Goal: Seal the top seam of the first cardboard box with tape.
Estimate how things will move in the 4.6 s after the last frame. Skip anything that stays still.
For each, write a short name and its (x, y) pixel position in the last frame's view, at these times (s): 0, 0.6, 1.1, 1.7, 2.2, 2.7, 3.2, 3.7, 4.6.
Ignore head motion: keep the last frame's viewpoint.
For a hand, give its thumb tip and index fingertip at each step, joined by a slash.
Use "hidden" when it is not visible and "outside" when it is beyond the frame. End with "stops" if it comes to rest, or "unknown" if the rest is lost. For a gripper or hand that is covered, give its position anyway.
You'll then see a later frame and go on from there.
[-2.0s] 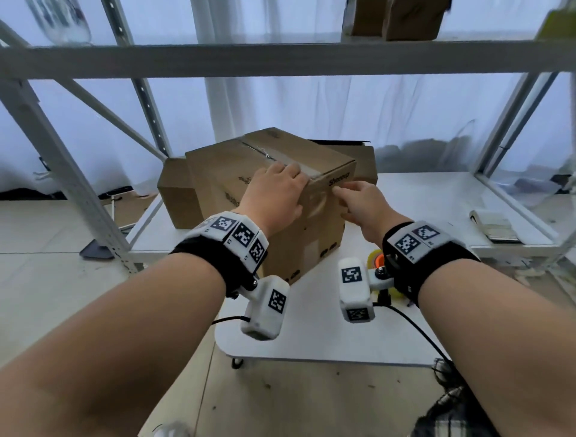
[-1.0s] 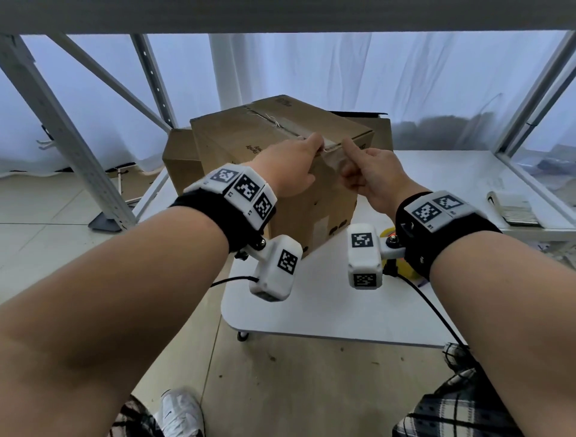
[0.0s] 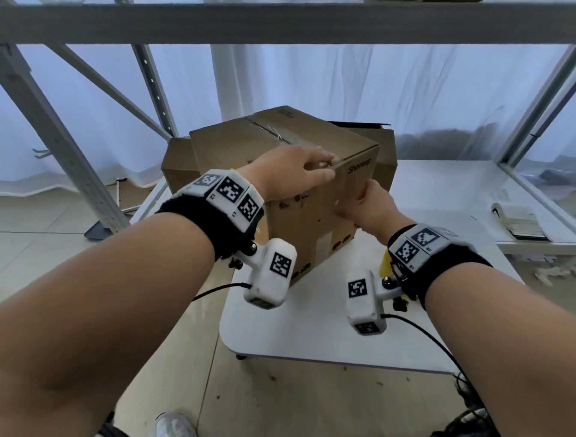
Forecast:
large printed cardboard box: (288, 187) (279, 197) (287, 212) (285, 213) (277, 212) (308, 209) (311, 210) (277, 206) (294, 228)
left hand: (327, 171)/(334, 151) (269, 148)/(263, 171) (340, 168)/(340, 150) (255, 165)/(245, 150) (232, 168)/(226, 151) (270, 171)/(270, 156) (279, 165)/(277, 149) (242, 168)/(248, 163) (306, 233)/(300, 179)
right hand: (335, 204)/(350, 194) (285, 221)/(301, 173) (345, 164)/(338, 163) (320, 162)/(325, 158) (329, 163)/(329, 168) (287, 171)/(291, 156) (303, 164)/(312, 149) (221, 230)/(243, 184) (301, 223)/(303, 177)

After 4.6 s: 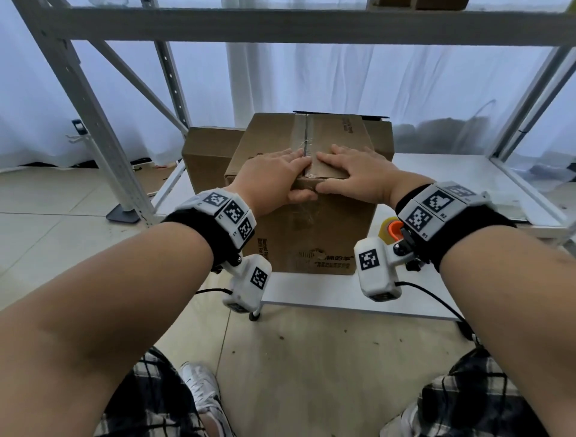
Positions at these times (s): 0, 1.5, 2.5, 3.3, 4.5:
large printed cardboard box: (308, 191) (323, 166) (332, 166) (330, 159) (330, 159)
orange and blue tape dispenser with tape roll: (394, 232) (403, 236) (391, 202) (346, 140) (332, 158)
left hand: (318, 192)/(313, 152) (339, 186)/(341, 151) (325, 170)/(341, 141) (276, 107)/(289, 132) (280, 148)/(279, 152)
right hand: (315, 184)/(315, 151) (412, 218)/(425, 210) (391, 212)/(399, 189) (348, 151)/(352, 125) (321, 175)/(341, 147)

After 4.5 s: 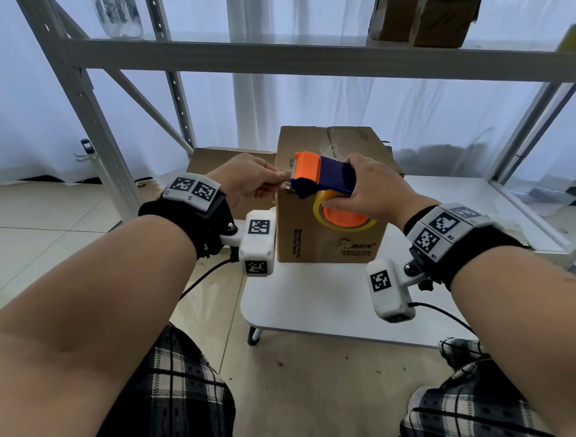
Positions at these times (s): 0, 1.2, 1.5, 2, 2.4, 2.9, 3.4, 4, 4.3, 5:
orange and blue tape dispenser with tape roll: (335, 189) (353, 193) (343, 206) (326, 217) (325, 222) (319, 227) (318, 227) (317, 223) (322, 221) (328, 236)
left hand: (284, 176)/(283, 179) (260, 145)/(251, 157) (268, 136)/(261, 145) (291, 125)/(288, 131) (297, 120)/(295, 125) (293, 125)/(292, 129) (295, 127)/(292, 129) (312, 120)/(314, 128) (306, 109)/(316, 129) (310, 99)/(326, 134)
right hand: (324, 203)/(344, 176) (344, 200)/(357, 170) (333, 213)/(340, 182) (324, 226)/(321, 193) (321, 229)/(315, 198) (310, 221)/(308, 207) (316, 215)/(305, 215) (315, 209)/(307, 220) (324, 202)/(314, 219) (328, 227)/(319, 225)

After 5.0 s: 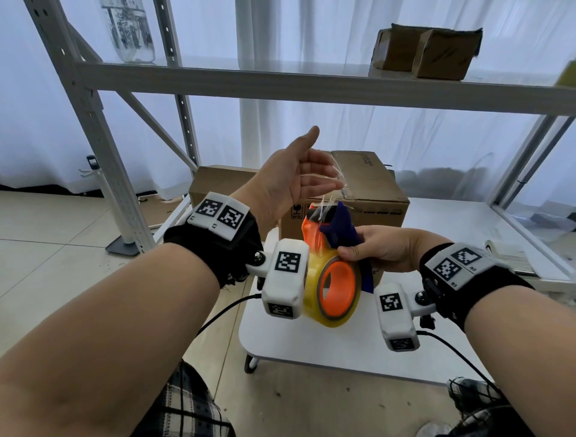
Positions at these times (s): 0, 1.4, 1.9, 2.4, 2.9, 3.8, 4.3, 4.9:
orange and blue tape dispenser with tape roll: (333, 266) (351, 240) (341, 241) (346, 250) (360, 250) (362, 245) (351, 228) (332, 196)
left hand: (318, 129)/(332, 164) (315, 205)/(306, 208) (322, 187)/(312, 184) (285, 163)/(275, 170) (286, 184)/(296, 187) (276, 213)/(269, 222) (257, 209)/(267, 222) (247, 181)/(233, 182)
right hand: (334, 258)/(323, 253) (353, 203)/(340, 218) (340, 208)/(329, 223) (339, 218)/(332, 233) (343, 229)/(335, 222) (351, 246)/(343, 201) (344, 236)/(334, 193) (320, 201)/(305, 155)

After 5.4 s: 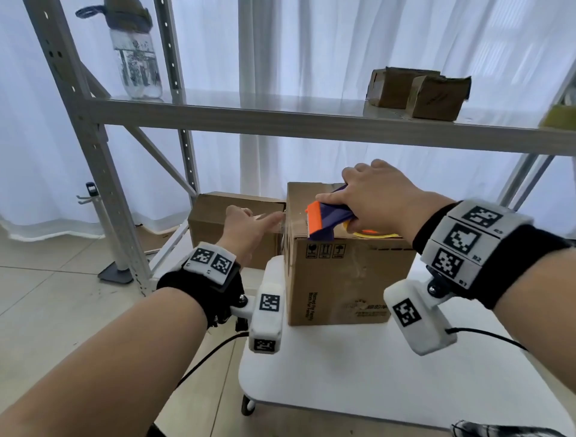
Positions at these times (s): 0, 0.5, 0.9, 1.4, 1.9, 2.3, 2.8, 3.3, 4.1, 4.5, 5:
orange and blue tape dispenser with tape roll: (349, 220) (349, 227) (348, 243) (354, 340) (334, 331) (326, 322) (327, 283) (356, 258) (374, 234) (368, 230) (367, 229)
left hand: (282, 211)/(251, 212) (282, 227)/(253, 224) (268, 212)/(252, 209) (295, 289)/(285, 287) (264, 341)/(245, 324) (253, 346)/(215, 313) (274, 239)/(295, 273) (301, 252)/(305, 255) (264, 232)/(263, 235) (284, 223)/(274, 239) (282, 228)/(276, 241)
right hand: (338, 220)/(310, 188) (337, 227)/(308, 198) (340, 251)/(319, 208) (343, 339)/(329, 315) (319, 328)/(300, 297) (309, 321)/(291, 288) (321, 293)/(296, 253) (354, 267)/(331, 222) (367, 239)/(348, 194) (354, 228)/(330, 196) (349, 227)/(328, 199)

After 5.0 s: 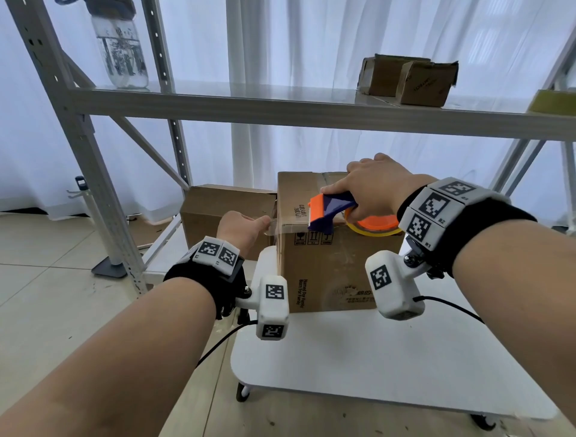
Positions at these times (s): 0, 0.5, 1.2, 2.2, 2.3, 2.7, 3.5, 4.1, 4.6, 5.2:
large printed cardboard box: (335, 241) (335, 241) (335, 241) (335, 241) (335, 241) (329, 239) (321, 239) (321, 238) (300, 236) (301, 238)
orange and blue tape dispenser with tape roll: (353, 214) (351, 214) (351, 216) (363, 215) (363, 215) (359, 215) (384, 219) (381, 219) (352, 220) (383, 228)
left hand: (271, 215)/(265, 228) (278, 227)/(277, 250) (304, 243)/(306, 208) (297, 229)/(298, 201) (307, 234)/(301, 201) (300, 223)/(313, 203) (293, 228)/(298, 202) (307, 238)/(296, 200) (295, 225)/(301, 201) (312, 240)/(303, 201)
right hand: (335, 212)/(315, 185) (338, 213)/(314, 186) (335, 215)/(314, 185) (352, 214)/(327, 187) (351, 214)/(327, 188) (347, 215)/(324, 187) (369, 218)/(349, 186) (368, 219)/(347, 188) (339, 217)/(328, 194) (366, 229)/(348, 191)

